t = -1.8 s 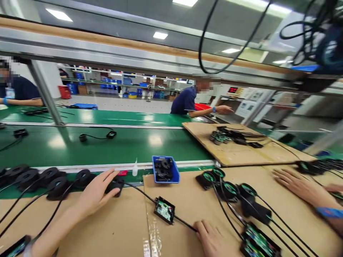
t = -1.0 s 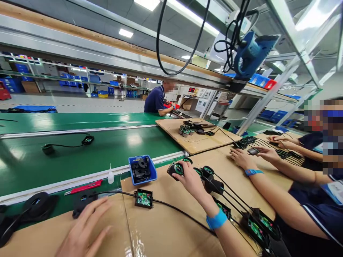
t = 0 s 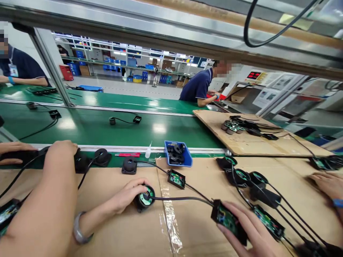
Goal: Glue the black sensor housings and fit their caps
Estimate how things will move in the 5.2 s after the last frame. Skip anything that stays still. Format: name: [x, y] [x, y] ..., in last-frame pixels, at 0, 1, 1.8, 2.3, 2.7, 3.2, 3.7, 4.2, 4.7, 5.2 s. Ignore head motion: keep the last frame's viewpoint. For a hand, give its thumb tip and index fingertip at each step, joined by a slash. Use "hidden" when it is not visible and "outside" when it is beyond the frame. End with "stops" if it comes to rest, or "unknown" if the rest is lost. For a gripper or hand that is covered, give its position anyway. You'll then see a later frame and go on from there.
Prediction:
small white glue bottle: [148, 151] [155, 151] [190, 203] [190, 207] [181, 210] [175, 208] [174, 209] [173, 210] [173, 210] [196, 207]
left hand: [152, 188]/[151, 191] [147, 211]/[148, 190] [150, 219]/[152, 193] [152, 223]/[153, 197] [152, 222]/[154, 197] [152, 222]/[154, 196] [151, 223]/[154, 196] [151, 223]/[153, 196] [151, 223]/[154, 196] [151, 219]/[154, 188]
right hand: [221, 223]/[221, 203] [151, 146]/[151, 144] [194, 203]/[190, 199] [189, 204]/[187, 203] [175, 212]/[176, 205] [168, 208]/[169, 204] [166, 208]/[168, 205] [166, 211]/[168, 208] [166, 211]/[167, 206] [190, 207]/[191, 200]

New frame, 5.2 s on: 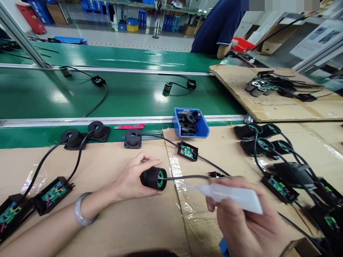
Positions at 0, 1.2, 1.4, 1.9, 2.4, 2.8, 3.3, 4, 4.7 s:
black sensor housing with cable and circuit box: [154, 178] [165, 203] [165, 203] [166, 203] [166, 204] [166, 203] [150, 172] stops
small white glue bottle: [232, 196] [193, 205] [192, 205] [192, 209] [193, 204] [209, 205] [260, 147] [210, 117] [210, 118]
left hand: [161, 194]/[163, 164] [173, 226]/[168, 195] [173, 227]/[168, 195] [172, 236]/[167, 195] [172, 230]/[168, 196] [171, 224]/[167, 194] [158, 180]/[152, 166] [154, 174]/[155, 162] [159, 184]/[157, 163]
right hand: [219, 194]/[220, 185] [180, 206]/[179, 193] [180, 207]/[179, 195] [179, 212]/[178, 197] [183, 204]/[180, 193] [194, 205]/[194, 192] [252, 148]/[262, 144] [209, 109]/[207, 112] [190, 114]/[194, 114]

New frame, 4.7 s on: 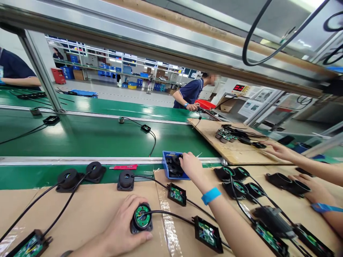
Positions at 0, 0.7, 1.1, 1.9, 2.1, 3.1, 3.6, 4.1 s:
black sensor housing with cable and circuit box: [141, 218] [142, 221] [143, 215] [146, 211] [146, 211] [147, 211] [146, 214] [146, 214]
round black cap: hidden [149, 208] [140, 210] [145, 210] stops
left hand: [151, 235]/[149, 207] [147, 205]/[154, 199] [140, 217]/[148, 199] [145, 218]/[150, 214] [144, 219]/[150, 214] [153, 230]/[150, 220] [153, 203]/[155, 212] [157, 204]/[154, 214]
right hand: [177, 157]/[181, 157] [158, 213]/[151, 211] [156, 218]/[158, 203] [163, 212]/[159, 213] [164, 213]/[159, 213] [163, 227]/[152, 227] unknown

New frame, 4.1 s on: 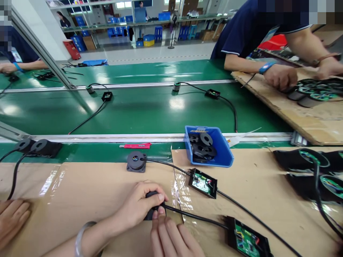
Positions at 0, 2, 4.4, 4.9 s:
black sensor housing with cable and circuit box: [154, 205] [153, 207] [152, 220] [151, 226]
round black cap: [154, 201] [153, 203] [150, 216] [150, 221]
left hand: [169, 196]/[166, 204] [156, 217]/[164, 201] outside unknown
right hand: [163, 223]/[156, 220] [187, 229]/[169, 208] unknown

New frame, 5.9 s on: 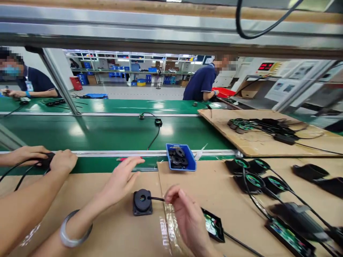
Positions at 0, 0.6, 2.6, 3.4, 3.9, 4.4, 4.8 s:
black sensor housing with cable and circuit box: [143, 202] [142, 198] hidden hidden [85, 166] stops
black sensor housing with cable and circuit box: [237, 166] [237, 166] [240, 171] [189, 194] [142, 216] [137, 217] [142, 211]
round black cap: [143, 198] [142, 195] hidden hidden [84, 162] stops
left hand: [137, 170]/[144, 161] [150, 189]/[152, 197] unknown
right hand: [180, 188]/[166, 196] [151, 218]/[143, 209] [231, 158]/[238, 155] [178, 232]/[184, 193] [207, 206]/[203, 207] [192, 172]/[193, 171] [198, 147]/[199, 148]

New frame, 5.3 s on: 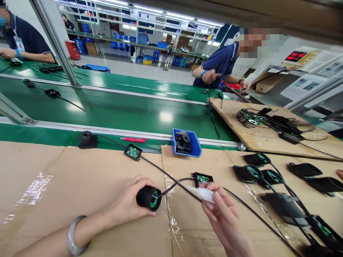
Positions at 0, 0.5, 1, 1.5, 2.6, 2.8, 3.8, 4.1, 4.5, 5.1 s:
small white glue bottle: [203, 194] [201, 204] [198, 199] [190, 206] [180, 202] [180, 203] [184, 203] [179, 202] [176, 203] [176, 203]
left hand: [155, 218]/[154, 190] [157, 218]/[156, 190] [156, 219]/[156, 190] [156, 215]/[156, 190] [154, 213]/[155, 189] [154, 214]/[155, 189] [155, 214]/[155, 189] [154, 213]/[155, 189] [154, 210]/[155, 189] [153, 209]/[155, 189]
right hand: [213, 191]/[207, 190] [207, 201]/[197, 199] [196, 197]/[192, 193] [183, 208]/[184, 201] [175, 203]/[174, 200] [175, 203]/[174, 200] [178, 202]/[178, 197] [175, 202]/[175, 199] [172, 203]/[171, 199] [171, 203]/[170, 199]

